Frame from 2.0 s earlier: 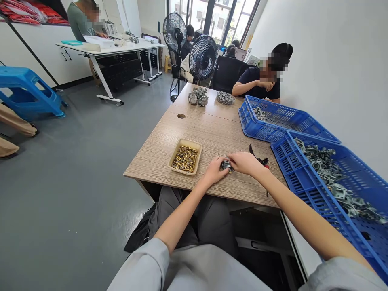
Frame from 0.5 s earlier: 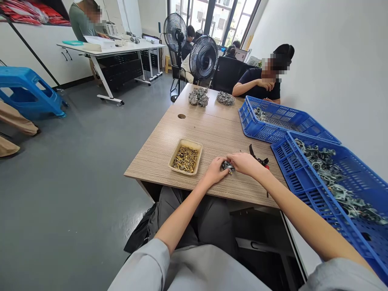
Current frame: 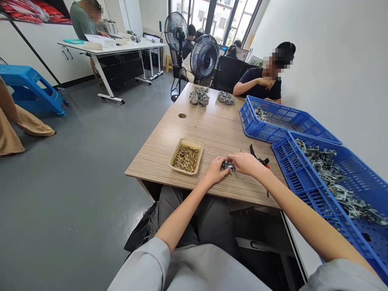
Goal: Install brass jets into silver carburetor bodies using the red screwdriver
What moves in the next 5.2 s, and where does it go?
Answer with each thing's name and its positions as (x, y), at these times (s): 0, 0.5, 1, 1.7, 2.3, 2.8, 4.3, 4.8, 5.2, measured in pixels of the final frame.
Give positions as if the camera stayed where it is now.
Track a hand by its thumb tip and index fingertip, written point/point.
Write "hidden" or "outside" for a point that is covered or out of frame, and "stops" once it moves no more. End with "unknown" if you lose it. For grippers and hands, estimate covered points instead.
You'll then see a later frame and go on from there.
silver carburetor body: (228, 166) (229, 164) (231, 167) (309, 258) outside outside (272, 175) (225, 175) (227, 177)
left hand: (229, 170)/(230, 162) (227, 171)/(228, 157) (191, 152)/(193, 154) (189, 156)/(189, 158) (192, 153)/(192, 154) (243, 177)/(237, 186) (237, 170)/(236, 174) (222, 153)/(224, 161) (223, 154)/(225, 160)
right hand: (233, 162)/(231, 164) (230, 170)/(225, 161) (229, 171)/(227, 158) (299, 252)/(309, 240) unknown

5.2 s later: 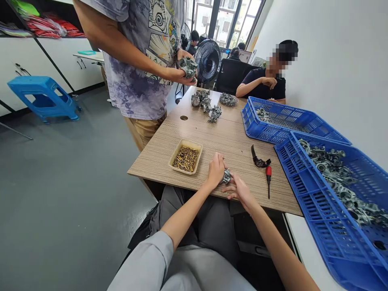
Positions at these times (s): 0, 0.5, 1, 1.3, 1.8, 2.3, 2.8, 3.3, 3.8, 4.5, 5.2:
left hand: (222, 155)/(224, 161) (222, 163)/(222, 167) (223, 175)/(221, 175) (225, 172)/(223, 172) (226, 173)/(227, 171) (228, 173)/(229, 172) (228, 170)/(229, 171) (230, 171)/(230, 171) (227, 171)/(229, 171) (228, 179)/(224, 163) (228, 179)/(225, 164)
right hand: (231, 172)/(225, 173) (224, 180)/(225, 170) (226, 179)/(228, 171) (229, 177)/(228, 174) (229, 177)/(228, 175) (229, 177)/(229, 175) (228, 178)/(228, 175) (228, 178)/(229, 175) (231, 172)/(227, 170) stops

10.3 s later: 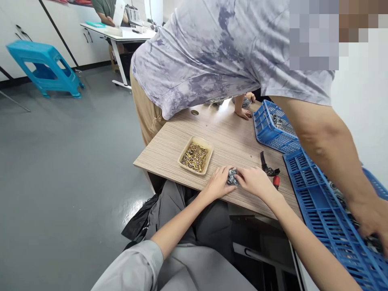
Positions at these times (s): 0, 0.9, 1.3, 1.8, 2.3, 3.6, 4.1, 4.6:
silver carburetor body: (232, 177) (233, 177) (231, 169) (239, 173) (304, 249) hidden hidden hidden
silver carburetor body: hidden hidden hidden hidden hidden (365, 218) (371, 220) (379, 214)
left hand: (236, 187)/(235, 169) (236, 187)/(235, 169) (229, 180)/(228, 164) (225, 174)/(231, 168) (231, 175)/(229, 167) stops
right hand: (237, 174)/(239, 176) (237, 173)/(238, 175) (228, 174)/(230, 162) (236, 174)/(237, 168) (292, 243)/(293, 237) (350, 214)/(353, 203) (355, 216)/(354, 207) outside/(374, 201)

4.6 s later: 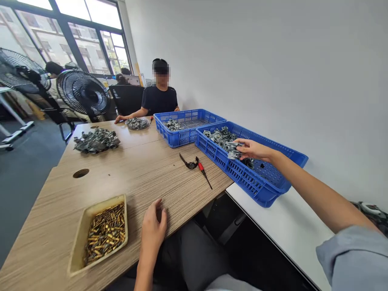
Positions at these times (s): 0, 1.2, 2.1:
silver carburetor body: (235, 151) (165, 204) (170, 204)
left hand: (165, 207)/(162, 199) (168, 212)/(162, 197) (214, 237)/(214, 232)
right hand: (235, 148)/(231, 145) (167, 205)/(165, 195) (198, 170)/(204, 164)

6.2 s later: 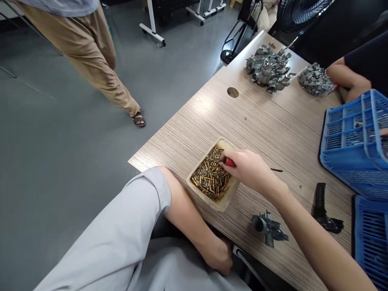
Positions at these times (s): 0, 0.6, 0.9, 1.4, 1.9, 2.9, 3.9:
silver carburetor body: (269, 229) (269, 229) (269, 229) (269, 229) (275, 232) (276, 235) (279, 239)
red-handled screwdriver: (233, 163) (296, 195) outside outside outside outside (244, 267)
small brass jet: hidden (267, 184) outside outside hidden hidden hidden
left hand: (217, 253)/(218, 265) (243, 279)/(238, 284) outside outside/(288, 288) (283, 232)/(276, 226) (284, 238)/(278, 229) (286, 240)/(282, 229)
right hand: (225, 162)/(223, 163) (272, 188)/(272, 190) outside/(297, 290) outside/(280, 290) outside/(269, 290) outside/(258, 278) (236, 259)/(234, 259)

